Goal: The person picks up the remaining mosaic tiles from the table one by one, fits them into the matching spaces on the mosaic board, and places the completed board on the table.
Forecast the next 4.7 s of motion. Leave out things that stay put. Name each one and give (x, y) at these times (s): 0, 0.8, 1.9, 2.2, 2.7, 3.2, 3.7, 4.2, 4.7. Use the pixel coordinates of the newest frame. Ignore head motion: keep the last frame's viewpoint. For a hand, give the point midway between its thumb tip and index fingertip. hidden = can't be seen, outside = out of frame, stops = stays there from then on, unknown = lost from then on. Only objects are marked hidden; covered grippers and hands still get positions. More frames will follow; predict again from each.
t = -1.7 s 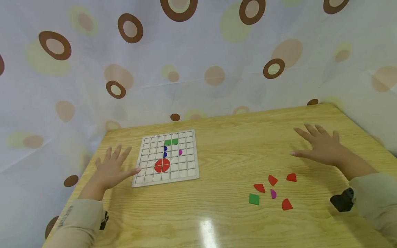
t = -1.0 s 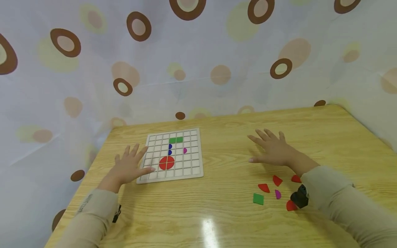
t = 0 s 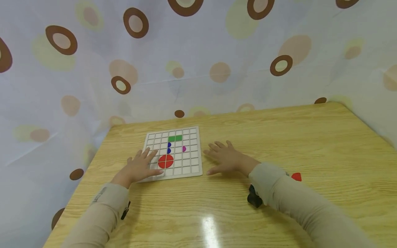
white grid mosaic board: (171, 153) (171, 153) (171, 153) (173, 155) (179, 156) (186, 158) (192, 159) (200, 160) hidden
right hand: (209, 160) (199, 163) (198, 165) unknown

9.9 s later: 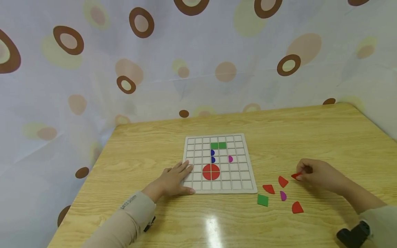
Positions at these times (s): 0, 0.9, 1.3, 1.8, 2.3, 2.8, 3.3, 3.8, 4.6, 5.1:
red quarter-circle tile: (297, 176) (277, 172) (270, 173) (262, 173) (254, 173) (246, 175) (240, 175) (236, 175) stops
right hand: (297, 173) (276, 170) (268, 170) (259, 170) (253, 169) (246, 170) (242, 170) (239, 170) (238, 172) (237, 172)

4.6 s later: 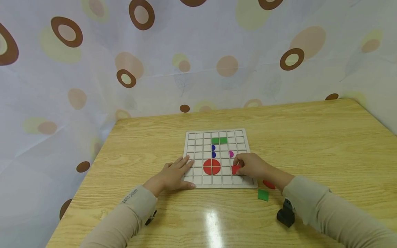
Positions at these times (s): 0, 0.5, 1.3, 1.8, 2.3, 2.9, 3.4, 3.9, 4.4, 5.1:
right hand: (238, 167) (238, 168) (239, 168) (239, 168) (241, 167) (255, 167) (271, 167) (281, 171) stops

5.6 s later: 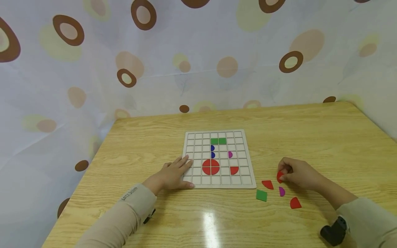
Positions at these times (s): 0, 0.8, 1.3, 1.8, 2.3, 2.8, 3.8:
red quarter-circle tile: (280, 176) (259, 170) (245, 169) (234, 167) (229, 167) (226, 169) (224, 170)
right hand: (280, 172) (261, 166) (246, 165) (238, 163) (232, 163) (228, 164) (226, 166)

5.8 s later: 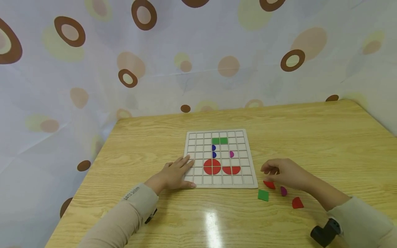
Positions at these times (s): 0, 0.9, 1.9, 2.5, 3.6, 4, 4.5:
red quarter-circle tile: (297, 203) (297, 203) (296, 203) (296, 201) (290, 183) (276, 176) (264, 166)
right hand: (265, 173) (287, 192) (294, 199) (295, 198) (289, 181) (276, 175) (264, 165)

